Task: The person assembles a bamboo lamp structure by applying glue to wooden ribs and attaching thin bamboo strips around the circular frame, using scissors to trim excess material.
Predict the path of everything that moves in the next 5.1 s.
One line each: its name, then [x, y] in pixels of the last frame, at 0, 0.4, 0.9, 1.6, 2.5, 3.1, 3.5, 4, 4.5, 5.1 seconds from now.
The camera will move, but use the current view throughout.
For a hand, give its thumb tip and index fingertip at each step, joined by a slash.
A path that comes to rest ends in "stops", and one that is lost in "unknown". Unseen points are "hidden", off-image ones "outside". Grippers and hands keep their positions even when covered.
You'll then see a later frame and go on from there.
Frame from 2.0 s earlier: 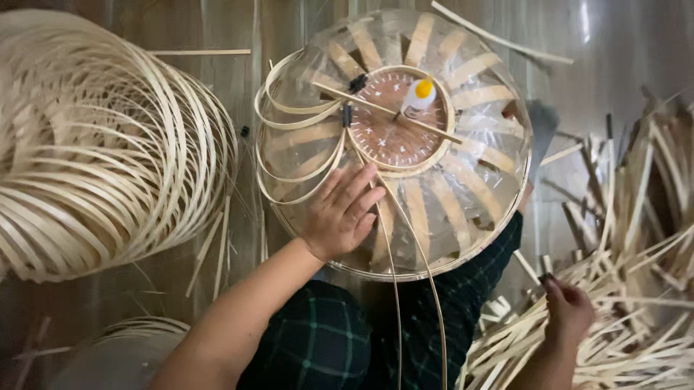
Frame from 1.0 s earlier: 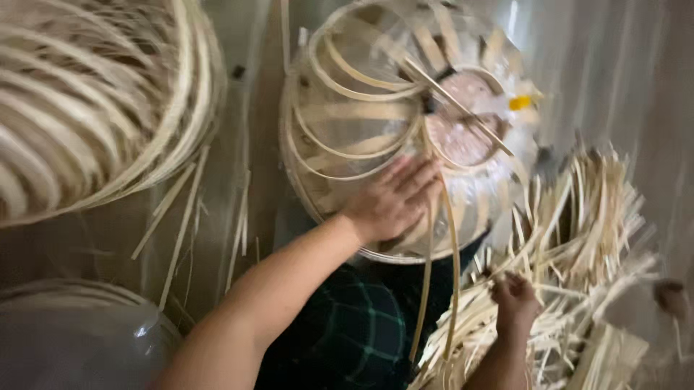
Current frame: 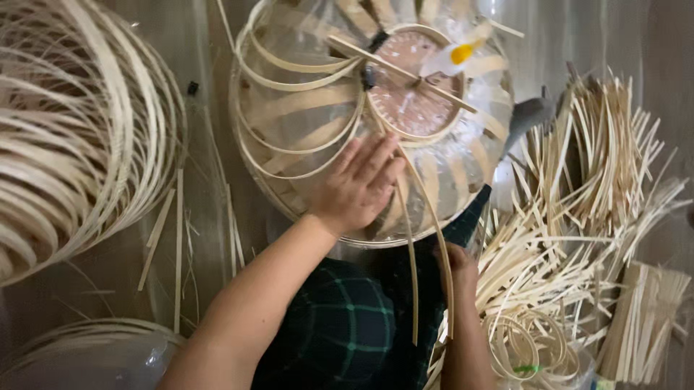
black binder clip: [494, 219] [479, 183] [407, 105] [417, 176] [425, 175] [422, 172] [423, 173] [423, 173] [386, 125] [368, 114]
right hand: [440, 253]/[444, 247] [489, 195]/[498, 184] [422, 117]/[427, 113] [413, 165]/[416, 159] [421, 165]/[423, 163] [421, 165]/[420, 161] [422, 165]/[420, 161] [421, 164]/[420, 160] [406, 126]/[413, 113] [388, 106]/[397, 106]

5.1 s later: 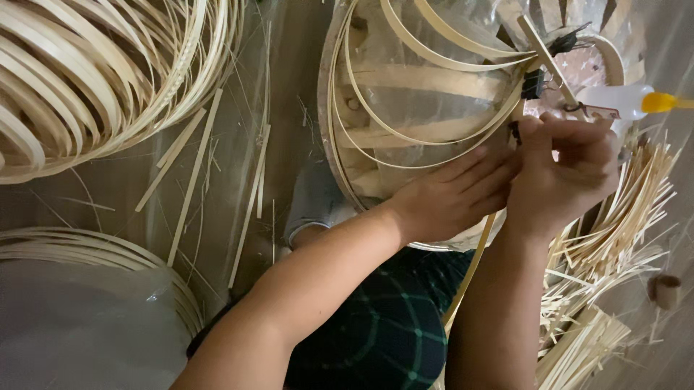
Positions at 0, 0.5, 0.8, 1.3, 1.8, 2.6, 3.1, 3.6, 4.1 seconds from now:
glue bottle with yellow nozzle: [627, 102] [627, 102] [627, 102] [627, 102] [657, 145] [525, 264] [531, 294] [526, 304] [520, 296]
black scissors: hidden hidden hidden hidden hidden [395, 331] [401, 339] [404, 329] [383, 343]
left hand: [482, 208]/[518, 180] [484, 206]/[513, 179] [483, 196]/[501, 183] [560, 139]/[614, 98] [634, 175]/[670, 128] [516, 275]/[541, 251] [525, 307]/[546, 280] [523, 326]/[536, 291] [517, 323]/[524, 279]
right hand: [533, 125]/[549, 131] [550, 179]/[579, 162] [533, 276]/[537, 268] [415, 312]/[418, 301] [410, 309]/[405, 303] [412, 330]/[415, 327] [401, 337]/[414, 334] [403, 327]/[420, 332] [382, 343]/[388, 335]

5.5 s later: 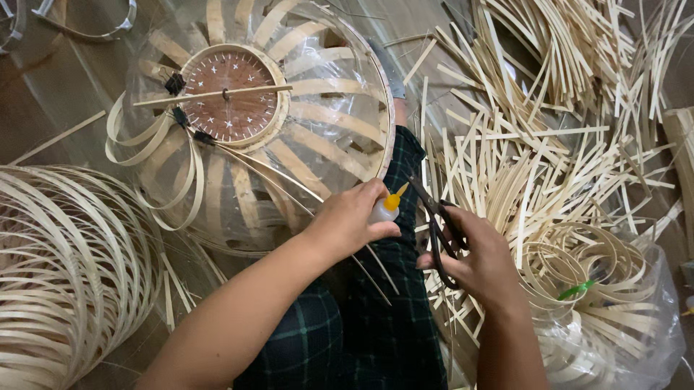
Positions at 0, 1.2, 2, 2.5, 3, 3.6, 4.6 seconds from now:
glue bottle with yellow nozzle: [386, 208] [391, 210] [398, 217] [402, 221] [405, 224] [405, 212] [392, 194]
black scissors: [438, 225] [446, 230] [452, 230] [448, 240] [455, 233] [471, 197] [462, 192]
left hand: [398, 233]/[381, 196] [401, 233]/[388, 199] [407, 242]/[398, 206] [407, 246]/[405, 210] [406, 246]/[412, 213] [413, 235]/[406, 200] [403, 206]/[390, 177]
right hand: [415, 265]/[442, 210] [433, 249]/[447, 222] [438, 257]/[443, 228] [436, 261]/[437, 224] [445, 254]/[444, 231] [425, 206]/[448, 195] [407, 195]/[432, 190]

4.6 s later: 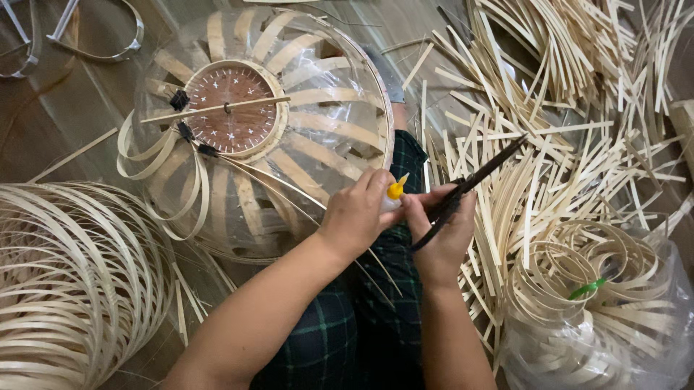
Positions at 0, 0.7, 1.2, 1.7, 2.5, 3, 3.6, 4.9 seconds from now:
round bamboo lamp frame: [264, 130] [264, 130] [264, 130] [264, 130] [280, 119] [293, 114] [298, 119] [278, 131]
glue bottle with yellow nozzle: [391, 196] [247, 123] [251, 114] [256, 85] stops
black scissors: [460, 193] [501, 329] hidden hidden hidden hidden hidden hidden
thin bamboo strip: [307, 216] [307, 216] [307, 216] [307, 216] [307, 216] [307, 216] [305, 163] [292, 167]
left hand: [404, 209]/[390, 181] [275, 131]/[243, 117] [270, 128]/[238, 97] [213, 192]/[175, 170] [273, 240]/[244, 233] [297, 235]/[276, 223] [290, 231]/[273, 219] [281, 228]/[270, 216]
right hand: [407, 198]/[431, 192] [508, 292]/[514, 281] [502, 308]/[509, 298] [483, 306]/[491, 291] [362, 238]/[370, 210] [412, 181]/[413, 157] [314, 252]/[307, 244] [279, 233]/[268, 227]

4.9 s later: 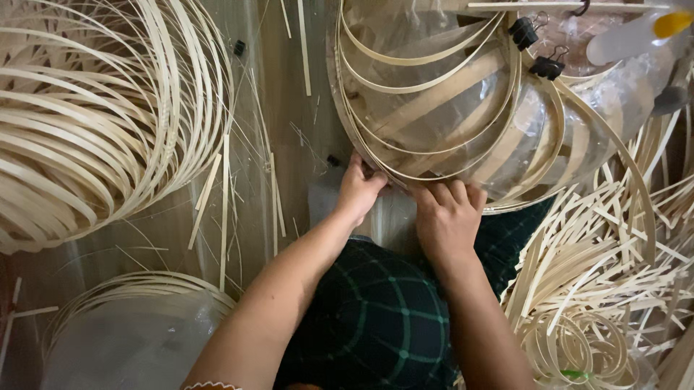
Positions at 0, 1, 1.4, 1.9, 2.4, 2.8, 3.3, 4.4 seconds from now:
round bamboo lamp frame: [493, 78] [501, 80] [501, 82] [499, 79] [498, 81] [502, 81] [487, 90] [487, 101]
thin bamboo strip: [545, 163] [548, 170] [550, 165] [561, 152] [567, 153] [615, 173] stops
thin bamboo strip: [621, 146] [621, 146] [621, 146] [621, 146] [621, 146] [621, 146] [564, 172] [578, 169]
left hand: [384, 171]/[371, 145] [387, 168]/[376, 141] [388, 165]/[376, 139] [386, 161]/[378, 144] [385, 162]/[378, 151] [389, 174]/[376, 148] [396, 184]/[378, 154] [400, 181]/[373, 146]
right hand: [423, 197]/[414, 181] [416, 199]/[414, 192] [418, 196]/[413, 184] [422, 194]/[416, 183] [422, 196]/[417, 184] [575, 199]/[594, 194] [482, 233]/[481, 223] [459, 203]/[464, 205]

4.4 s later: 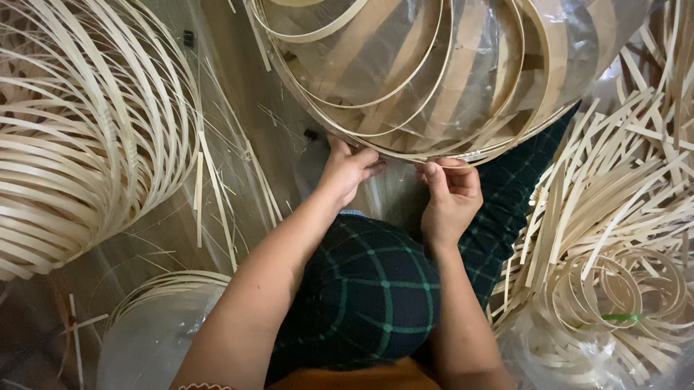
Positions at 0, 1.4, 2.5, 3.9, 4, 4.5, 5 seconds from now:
round bamboo lamp frame: [439, 41] [435, 28] outside outside outside outside outside
thin bamboo strip: [542, 97] [523, 97] [520, 129] stops
bunch of bamboo strips: hidden hidden hidden hidden hidden [617, 228] [621, 213]
left hand: [375, 152]/[344, 121] [370, 153]/[349, 124] [318, 111]/[303, 99] [239, 106]/[256, 89] [240, 101]/[256, 84] [246, 99]/[261, 78] [299, 155]/[316, 149]
right hand: [433, 164]/[440, 164] [397, 186]/[397, 163] [557, 126]/[559, 112] [469, 179]/[455, 166] [492, 173]/[478, 163] [502, 212]/[499, 202] [561, 232]/[566, 231]

